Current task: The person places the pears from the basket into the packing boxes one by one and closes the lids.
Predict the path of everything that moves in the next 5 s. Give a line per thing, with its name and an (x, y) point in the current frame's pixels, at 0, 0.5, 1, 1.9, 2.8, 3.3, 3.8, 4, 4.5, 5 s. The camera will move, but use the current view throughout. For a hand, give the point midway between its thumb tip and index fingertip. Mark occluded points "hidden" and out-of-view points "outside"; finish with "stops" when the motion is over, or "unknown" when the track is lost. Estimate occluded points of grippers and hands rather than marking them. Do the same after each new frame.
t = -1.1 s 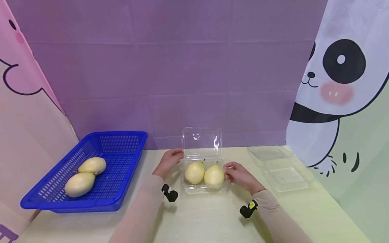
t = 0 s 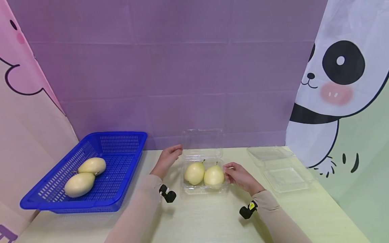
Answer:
left hand: (177, 147) (177, 148) (177, 148) (177, 150) (180, 154) (180, 157) (181, 159) (181, 161) stops

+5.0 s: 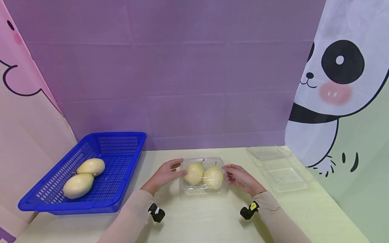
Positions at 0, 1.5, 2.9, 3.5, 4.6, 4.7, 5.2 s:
left hand: (180, 164) (180, 165) (175, 173) (177, 181) stops
right hand: (217, 167) (220, 183) stops

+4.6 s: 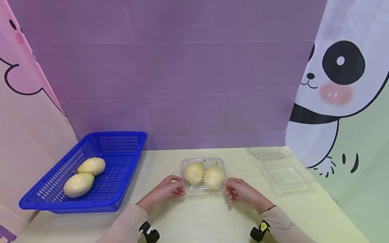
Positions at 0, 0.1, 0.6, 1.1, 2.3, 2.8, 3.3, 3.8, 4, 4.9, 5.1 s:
left hand: (178, 180) (178, 180) (178, 180) (179, 181) (177, 172) (186, 170) (189, 175) stops

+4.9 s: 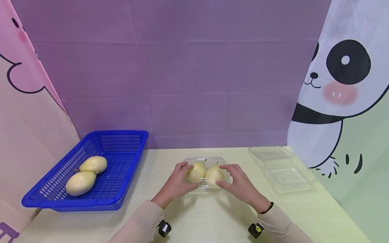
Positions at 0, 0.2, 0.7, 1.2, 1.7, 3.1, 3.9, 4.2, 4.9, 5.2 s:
clear plastic box with two pears: (205, 175) (205, 175) (205, 174) (203, 174) (196, 171) (181, 163) (177, 159) (176, 158) (174, 154) (174, 153)
left hand: (190, 174) (190, 174) (190, 174) (187, 173) (181, 170) (166, 162) (161, 158) (161, 156) (158, 153) (158, 152)
right hand: (212, 173) (211, 174) (211, 176) (208, 175) (201, 172) (187, 163) (182, 158) (181, 157) (178, 154) (178, 153)

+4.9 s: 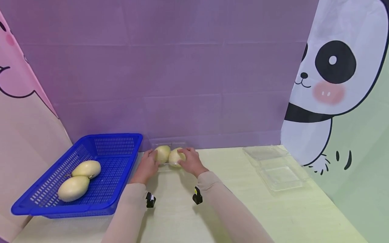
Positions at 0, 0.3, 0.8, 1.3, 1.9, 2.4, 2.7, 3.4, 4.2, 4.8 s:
left hand: (153, 155) (153, 154) (153, 154) (153, 154) (155, 157) (159, 160) (163, 164) (173, 167) (190, 170) (202, 177)
right hand: (173, 155) (173, 155) (173, 155) (174, 155) (174, 160) (176, 161) (181, 162) (201, 163) (240, 159) (268, 160)

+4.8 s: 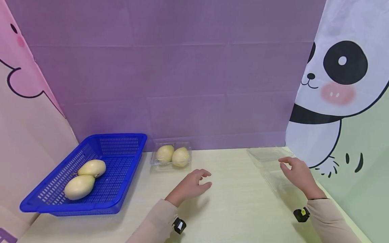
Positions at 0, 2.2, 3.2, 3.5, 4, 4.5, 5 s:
empty clear plastic clamshell box: (278, 168) (279, 171) (273, 166) (271, 166) (267, 166) (263, 166) (256, 166)
left hand: (205, 178) (237, 180) (250, 174) (252, 172) (249, 171) (245, 171) (239, 169)
right hand: (272, 161) (299, 173) (293, 169) (291, 168) (286, 166) (281, 163) (276, 162)

